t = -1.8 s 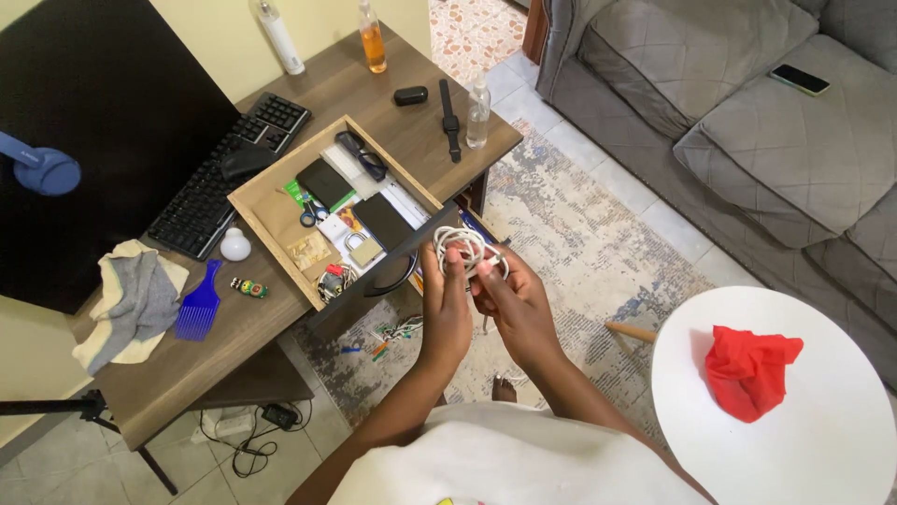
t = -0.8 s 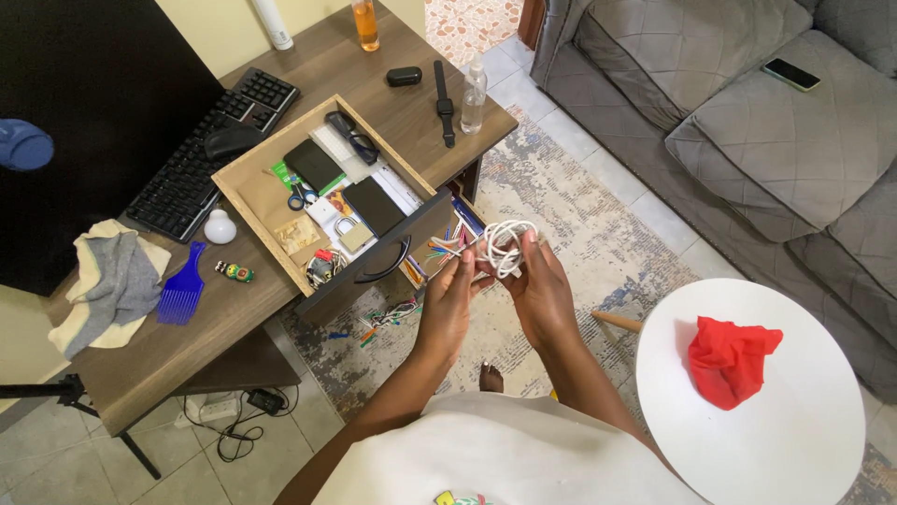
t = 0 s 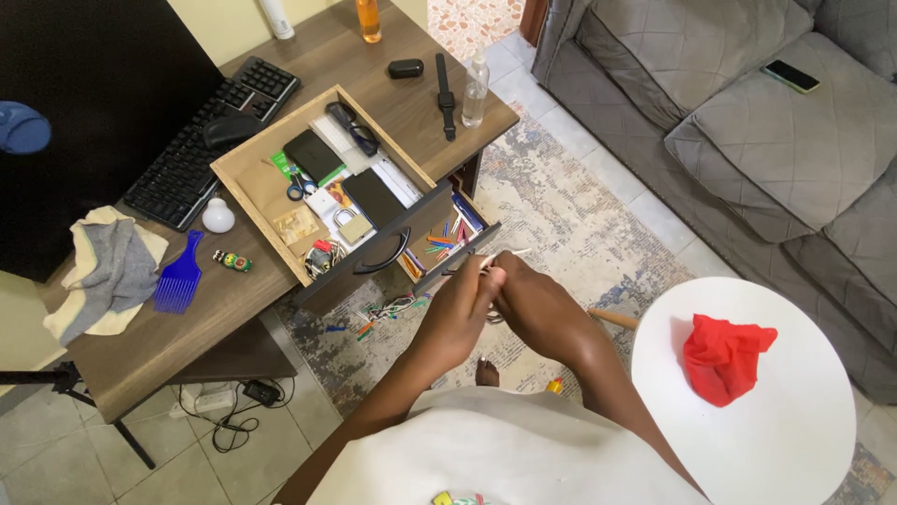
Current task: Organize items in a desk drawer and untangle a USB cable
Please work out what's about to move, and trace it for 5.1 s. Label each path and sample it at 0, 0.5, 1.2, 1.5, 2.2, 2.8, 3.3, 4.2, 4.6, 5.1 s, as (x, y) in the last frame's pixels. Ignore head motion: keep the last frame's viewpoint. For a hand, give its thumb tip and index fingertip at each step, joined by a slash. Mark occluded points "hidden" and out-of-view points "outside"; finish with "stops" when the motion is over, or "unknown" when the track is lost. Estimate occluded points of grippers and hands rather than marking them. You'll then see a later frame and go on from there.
white coiled USB cable: (492, 267) (476, 278) (458, 243) (465, 279) (433, 226) (460, 233) (459, 260) (401, 263) (378, 264) (355, 202)
left hand: (497, 275)/(497, 269) (468, 272)/(482, 273) (427, 233)/(445, 224) (465, 255)/(466, 264) (399, 214)/(419, 218) (428, 222)/(453, 224) (458, 254)/(468, 247) (402, 263)/(379, 256) (337, 233)/(347, 250) (308, 160)/(323, 179)
right hand: (487, 277)/(499, 292) (486, 278)/(481, 240) (465, 253)/(465, 243) (470, 269)/(468, 258) (465, 266)/(469, 265) (463, 235)/(459, 245) (464, 268)/(458, 250) (391, 268)/(389, 256) (355, 258)/(358, 245) (335, 166)/(332, 174)

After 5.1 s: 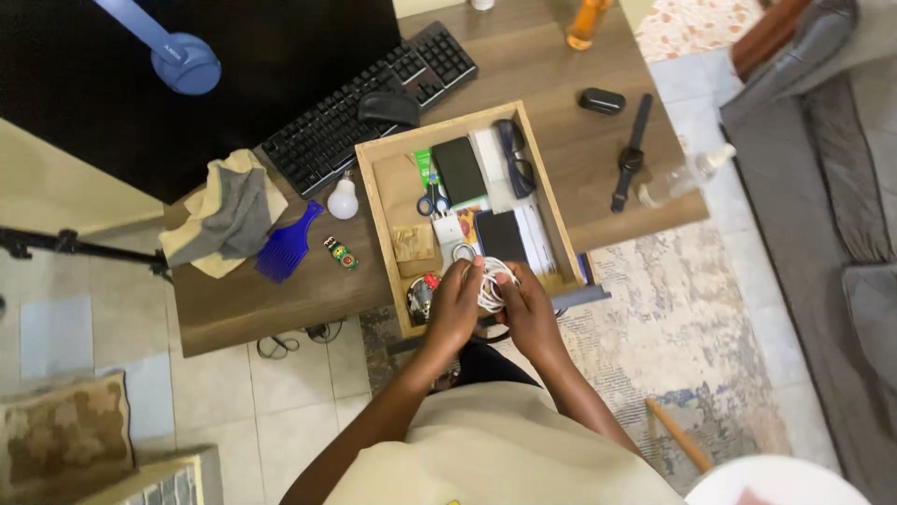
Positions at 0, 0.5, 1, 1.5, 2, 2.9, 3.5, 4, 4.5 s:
white coiled USB cable: (492, 283) (436, 177) (421, 163) stops
black earbud charging case: (601, 101) (601, 101) (601, 101) (577, 108) (381, 211) (107, 417) (142, 395) outside outside
grey and cream cloth: (227, 213) (227, 213) (227, 213) (227, 213) (227, 213) (162, 225) (146, 488) outside outside
left hand: (475, 262)/(479, 281) (372, 258)/(370, 255) (373, 248)/(372, 245) (386, 234)/(387, 234) (350, 222)/(361, 215) (26, 425)/(75, 395) (61, 399)/(103, 372) outside outside
right hand: (500, 274)/(489, 272) (440, 177)/(448, 164) (465, 129)/(459, 119) (577, 108)/(589, 97) (373, 199)/(378, 188) (169, 228)/(163, 225) (150, 494)/(169, 424) outside outside

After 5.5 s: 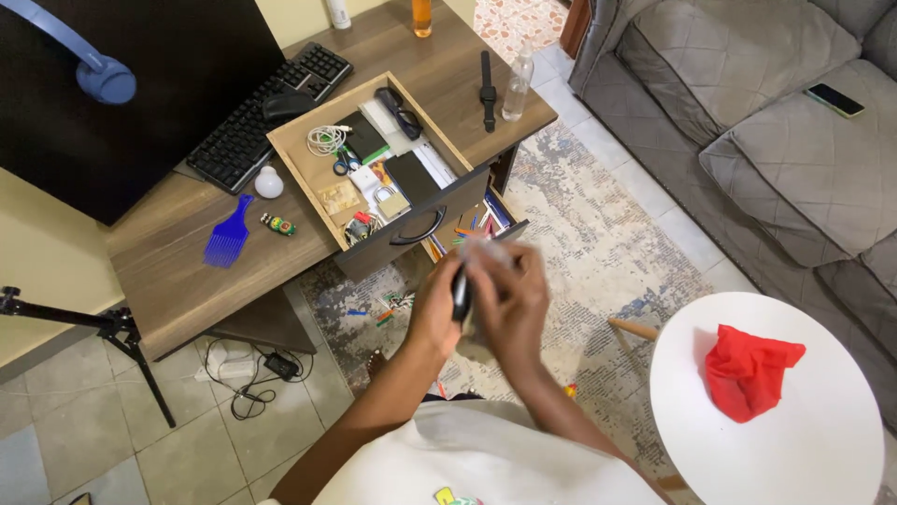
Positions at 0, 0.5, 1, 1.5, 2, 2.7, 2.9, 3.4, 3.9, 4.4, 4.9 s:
black earbud charging case: (461, 292) (449, 286) (447, 278) (465, 288) (458, 272) (477, 277) (480, 288) (482, 295) (488, 287) (478, 283) (489, 279)
grey and cream cloth: (484, 267) (465, 318) (469, 320) (479, 334) (479, 346) (487, 350) (491, 357) stops
left hand: (469, 264)/(484, 257) (444, 252)/(454, 241) (429, 246)/(452, 235) (464, 250)/(475, 236) (440, 238)/(464, 242) (479, 286)/(474, 244) (480, 295)/(477, 251) (471, 298)/(475, 257) (491, 298)/(482, 248) (501, 317)/(489, 240) (467, 269)/(480, 257)
right hand: (465, 273)/(469, 259) (456, 278)/(457, 268) (454, 287)/(455, 275) (478, 262)/(484, 256) (453, 303)/(462, 307) (475, 293)/(475, 293) (476, 300)/(480, 301) (475, 308)/(485, 312) (510, 296)/(485, 303) (487, 294)/(469, 287) (505, 294)/(489, 301)

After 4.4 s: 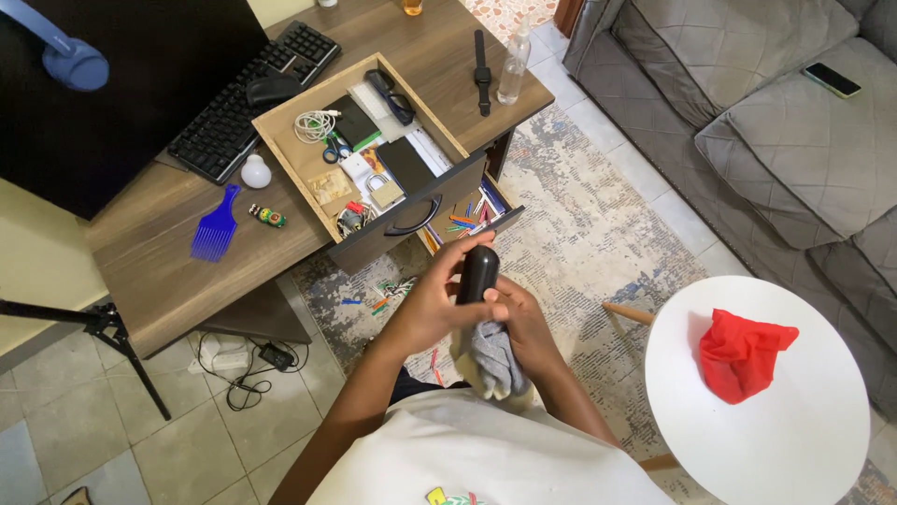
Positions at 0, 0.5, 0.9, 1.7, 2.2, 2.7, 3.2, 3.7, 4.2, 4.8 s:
black earbud charging case: (478, 278) (489, 273) (450, 254) (222, 179) (95, 272) (99, 263) (119, 245) (113, 273) (116, 269) (137, 231)
grey and cream cloth: (491, 359) (495, 355) (473, 291) (317, 274) (249, 283) (221, 278) (161, 266) (227, 277) (254, 276) (151, 212)
small black earbud: (499, 263) (504, 261) (465, 250) hidden hidden (256, 236) stops
small black earbud: hidden (484, 286) (450, 271) (251, 209) (146, 299) (151, 286) (184, 275) (228, 248) (260, 228) (260, 228)
left hand: (504, 315)/(490, 233) (467, 264)/(480, 251) (435, 242)/(449, 214) (190, 160)/(214, 164) (53, 268)/(78, 257) (68, 261)/(78, 248) (94, 248)/(99, 229) (85, 276)/(88, 264) (83, 269)/(90, 258) (119, 222)/(126, 215)
right hand: (487, 289)/(468, 281) (506, 288)/(489, 295) (454, 260)/(467, 234) (309, 218)/(305, 218) (237, 250)/(234, 244) (195, 247)/(190, 234) (138, 275)/(135, 257) (213, 244)/(218, 239) (239, 245)/(248, 236) (130, 208)/(158, 184)

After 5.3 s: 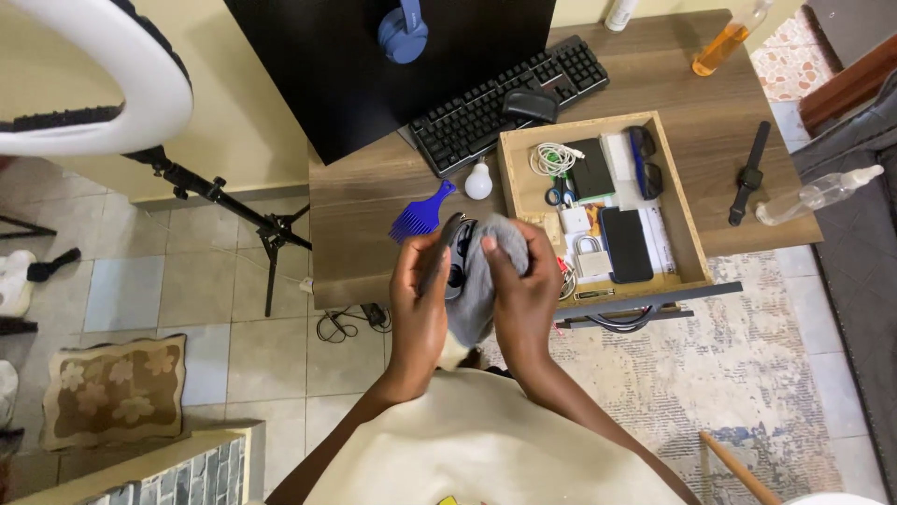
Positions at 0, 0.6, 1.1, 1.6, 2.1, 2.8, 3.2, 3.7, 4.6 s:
black earbud charging case: (457, 255) (555, 267) (637, 322) (655, 320) (619, 301) (675, 340) (663, 338) (706, 366) (584, 287)
grey and cream cloth: (484, 276) (528, 310) (590, 303) (595, 320) (592, 317) (625, 323) (603, 339) (583, 360) (563, 321)
left hand: (444, 245)/(450, 242) (510, 241)/(511, 251) (574, 268)/(586, 236) (594, 278)/(603, 245) (566, 266)/(571, 237) (587, 277)/(603, 231) (580, 280)/(600, 230) (583, 294)/(630, 248) (538, 261)/(552, 216)
right hand: (483, 245)/(498, 230) (523, 293)/(540, 282) (593, 275)/(611, 262) (602, 272)/(624, 277) (586, 293)/(604, 289) (613, 300)/(625, 277) (617, 304)/(630, 288) (598, 280)/(608, 279) (534, 295)/(545, 292)

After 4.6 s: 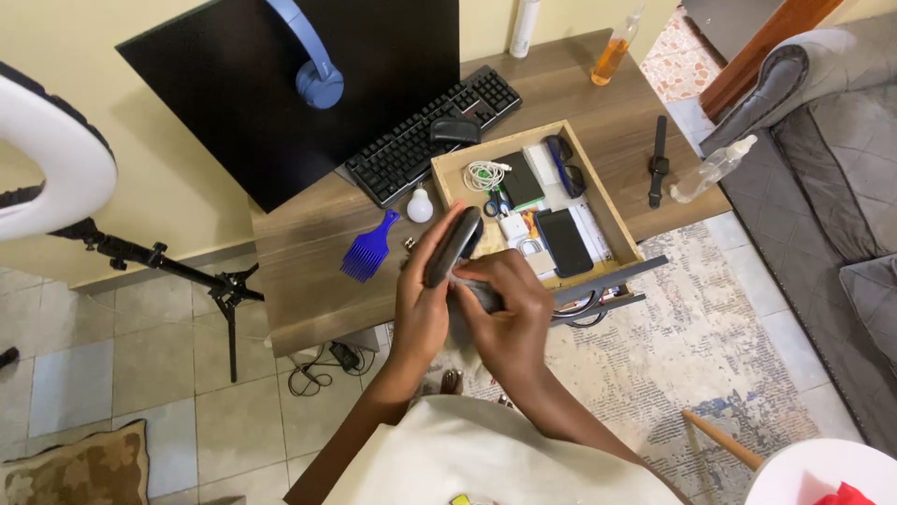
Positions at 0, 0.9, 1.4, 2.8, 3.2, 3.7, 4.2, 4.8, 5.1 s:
black earbud charging case: (454, 245) (319, 284) (312, 271) (324, 278) stops
grey and cream cloth: (476, 296) (472, 358) (454, 351) (434, 286) (443, 292) (469, 289) (457, 301) (485, 295) (475, 332)
small black earbud: (411, 259) (411, 259) (411, 259) (438, 285) (447, 281) (466, 270) (459, 274) (470, 260) (460, 294)
left hand: (448, 248)/(452, 206) (311, 286)/(307, 285) (328, 278)/(296, 264) (430, 286)/(426, 274) (442, 276)/(439, 264) (470, 277)/(462, 251) (459, 277)/(458, 255) (479, 272)/(469, 244) (458, 296)/(452, 281)
right hand: (448, 278)/(456, 273) (487, 308)/(484, 307) (472, 306)/(471, 305) (426, 274)/(430, 260) (445, 266)/(450, 252) (473, 268)/(481, 252) (468, 288)/(458, 277) (487, 259)/(485, 245) (457, 308)/(453, 276)

